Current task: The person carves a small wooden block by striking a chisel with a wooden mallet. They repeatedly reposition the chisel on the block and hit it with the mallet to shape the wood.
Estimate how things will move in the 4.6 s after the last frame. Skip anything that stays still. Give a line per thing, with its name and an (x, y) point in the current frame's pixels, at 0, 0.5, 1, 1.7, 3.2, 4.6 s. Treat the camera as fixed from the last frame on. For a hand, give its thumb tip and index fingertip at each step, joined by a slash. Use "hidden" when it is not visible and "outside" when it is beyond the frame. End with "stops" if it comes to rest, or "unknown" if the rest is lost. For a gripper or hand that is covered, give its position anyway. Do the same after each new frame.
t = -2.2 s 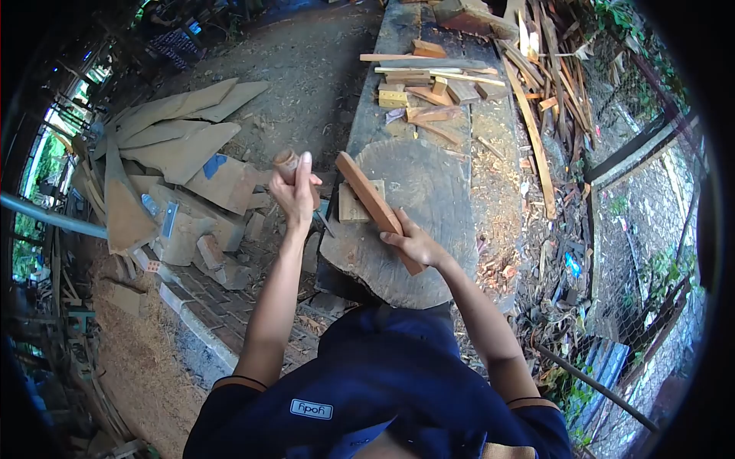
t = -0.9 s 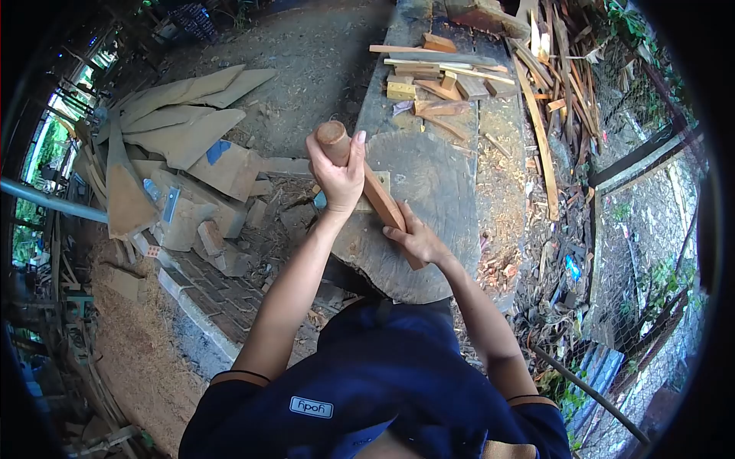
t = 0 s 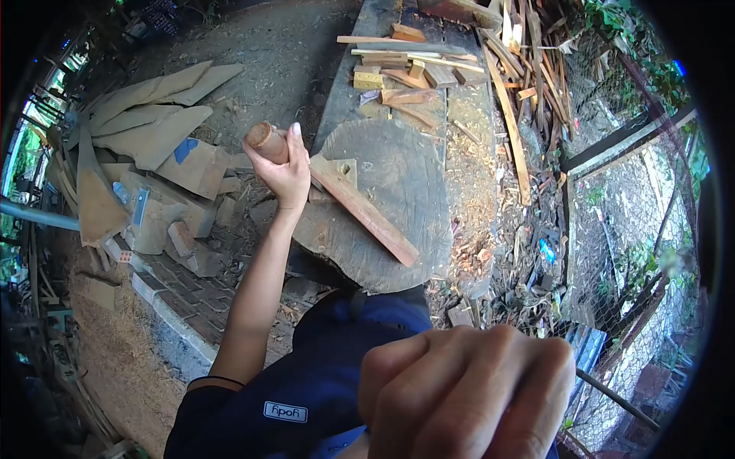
chisel with round wooden handle: (274, 150) (277, 146) (280, 143) (290, 146) (318, 148) (269, 147)
long wooden mallet stick: (363, 211) (363, 211) (363, 211) (363, 211) (395, 168) (370, 177)
left hand: (298, 125)/(270, 129) (300, 125)/(274, 127) (300, 123)/(276, 123) (312, 128)/(286, 127) (340, 130)/(316, 130) (288, 125)/(282, 137)
right hand: outside outside (537, 457)/(463, 453) (391, 252)/(360, 237) (394, 192)/(401, 170) (378, 204)/(392, 165)

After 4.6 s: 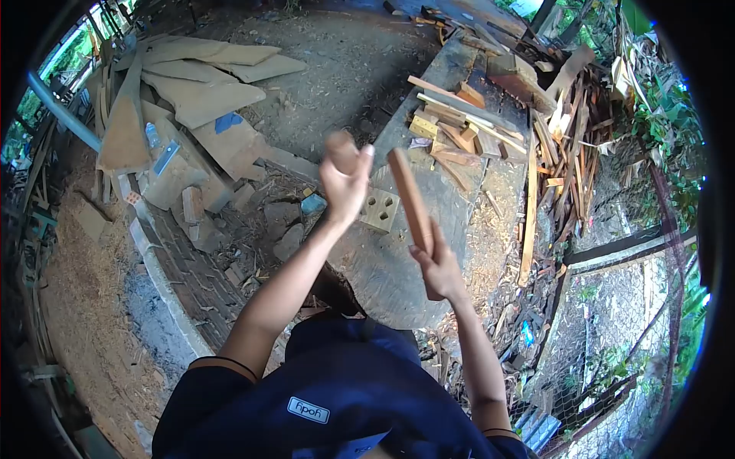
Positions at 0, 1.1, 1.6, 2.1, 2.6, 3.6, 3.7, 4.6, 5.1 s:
chisel with round wooden handle: (343, 161) (327, 158) (371, 142) (370, 139) (388, 148) (339, 145) (328, 151) (398, 139) (410, 146)
long wooden mallet stick: (417, 221) (394, 223) (395, 224) (395, 221) (455, 149) (394, 220) (388, 219) (396, 219) (397, 221)
left hand: (369, 149)/(358, 157) (303, 125)/(323, 135) (366, 102)/(381, 132) (364, 98)/(377, 129) (411, 146)/(398, 158) (357, 130)/(348, 132) (335, 122)/(327, 127) (409, 127)/(408, 127) (425, 139)/(419, 138)
right hand: (414, 247)/(436, 217) (393, 255)/(413, 231) (394, 256)/(413, 232) (395, 255)/(414, 231) (445, 178)/(465, 146) (394, 245)/(409, 213) (389, 249)/(407, 220) (392, 247)/(413, 221) (393, 246)/(413, 221)

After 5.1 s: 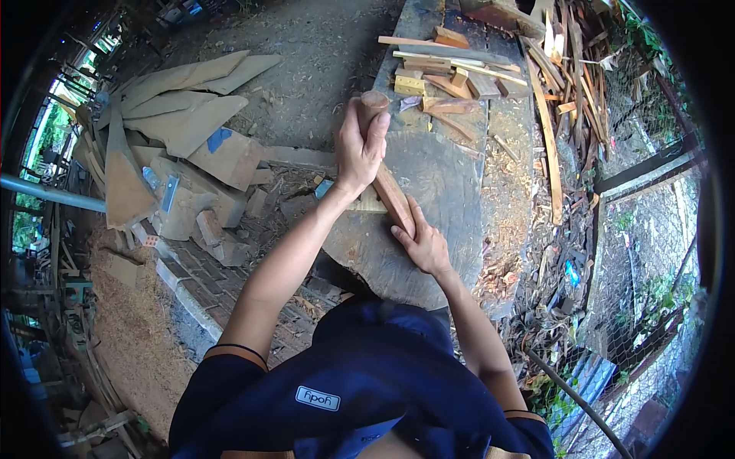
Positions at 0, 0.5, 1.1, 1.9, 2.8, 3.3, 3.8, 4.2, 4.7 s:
chisel with round wooden handle: (371, 124) (385, 126) (397, 136) (390, 151) (293, 164) (296, 179) (286, 189) (284, 193) (285, 198)
long wooden mallet stick: (394, 201) (397, 205) (416, 104) (413, 127) (392, 192) (397, 193) (399, 193) hidden hidden
left hand: (383, 113)/(380, 111) (412, 124)/(386, 110) (418, 136)/(404, 116) (414, 138)/(397, 128) (254, 151)/(268, 143) (270, 146)/(269, 150) (264, 164)/(267, 167) (259, 169)/(264, 173) (262, 174)/(268, 179)
right hand: (395, 229)/(413, 195) (396, 230)/(414, 198) (468, 172)/(469, 145) (448, 188)/(454, 128) (398, 227)/(413, 189) stops

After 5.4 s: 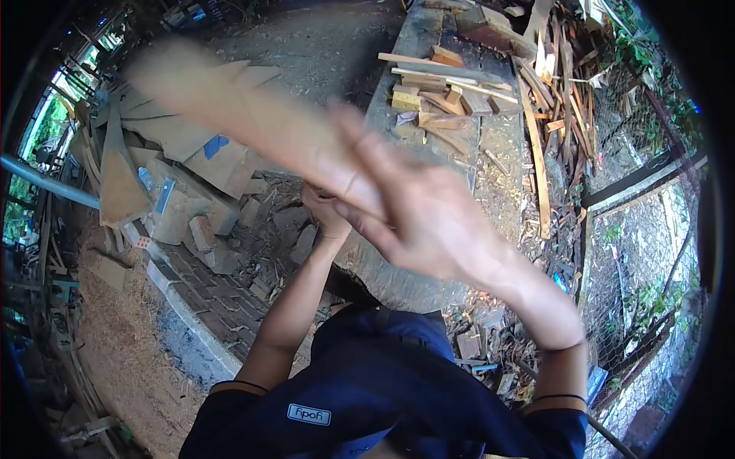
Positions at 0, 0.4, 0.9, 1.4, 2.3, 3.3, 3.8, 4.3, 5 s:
chisel with round wooden handle: (323, 193) (303, 199) (283, 206) (296, 174) (327, 141) (358, 144) (293, 167) (307, 148) (343, 164)
long wooden mallet stick: (293, 143) (315, 180) (389, 196) (394, 196) (394, 196) (389, 133) (392, 209) (399, 207) (406, 207)
left hand: (342, 170)/(336, 176) (348, 169)/(332, 163) (262, 189)/(261, 192) (245, 139)/(263, 147) (336, 112)/(325, 118) (378, 137)/(361, 117) (277, 136)/(275, 146) (292, 107)/(293, 116) (315, 162)/(351, 153)
right hand: (371, 208)/(372, 129) (375, 225)/(362, 154) (393, 228)/(408, 195) (394, 227)/(412, 197) (396, 227)/(412, 198) (410, 175)/(417, 115) (395, 237)/(408, 206) (400, 234)/(414, 207) (404, 229)/(415, 208)

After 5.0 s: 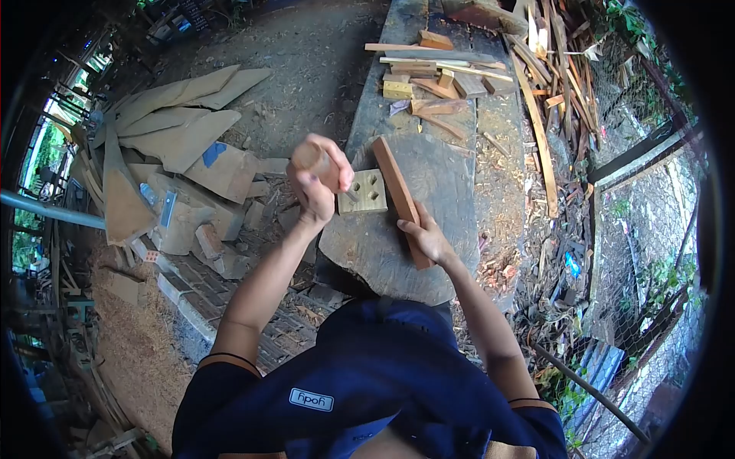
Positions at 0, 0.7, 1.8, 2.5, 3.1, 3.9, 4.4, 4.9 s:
chisel with round wooden handle: (322, 169) (321, 164) (388, 185) (396, 186) (405, 240) (294, 158) (281, 176) (276, 196)
long wooden mallet stick: (402, 200) (402, 201) (603, 201) (620, 242) (395, 191) (387, 205) stops
left hand: (290, 172)/(332, 155) (310, 163)/(330, 150) (410, 176)/(396, 172) (416, 184)/(405, 178) (424, 233)/(412, 233) (287, 156)/(283, 148) (263, 150)/(264, 155) (243, 171)/(256, 182)
right hand: (401, 223)/(413, 200) (401, 222)/(411, 201) (495, 239)/(507, 199) (496, 242)/(510, 206) (424, 242)/(425, 226) (400, 242)/(413, 207) stops

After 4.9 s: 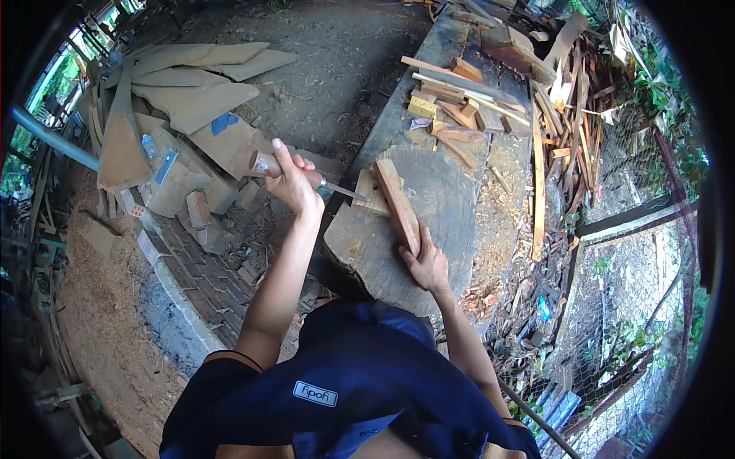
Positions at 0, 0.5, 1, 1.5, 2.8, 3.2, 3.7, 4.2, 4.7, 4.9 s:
chisel with round wooden handle: (302, 176) (329, 185) (333, 163) (350, 181) (380, 127) (396, 127) (416, 135) (413, 135) (431, 151) (432, 154)
long wooden mallet stick: (401, 212) (406, 207) (359, 141) (347, 157) (406, 201) (407, 200) (408, 200) (427, 195) (448, 191) (574, 138)
left hand: (276, 142)/(285, 157) (356, 166)/(348, 176) (364, 154)/(339, 143) (380, 174)/(363, 163) (373, 87)/(387, 102) (398, 101)/(405, 125) (429, 118)/(425, 141) (427, 118)/(420, 143) (455, 162)/(449, 151) (448, 165)/(445, 152)
right hand: (404, 251)/(423, 219) (405, 227)/(417, 203) (404, 205)/(411, 125) (407, 229)/(409, 144) (404, 228)/(423, 200) stops

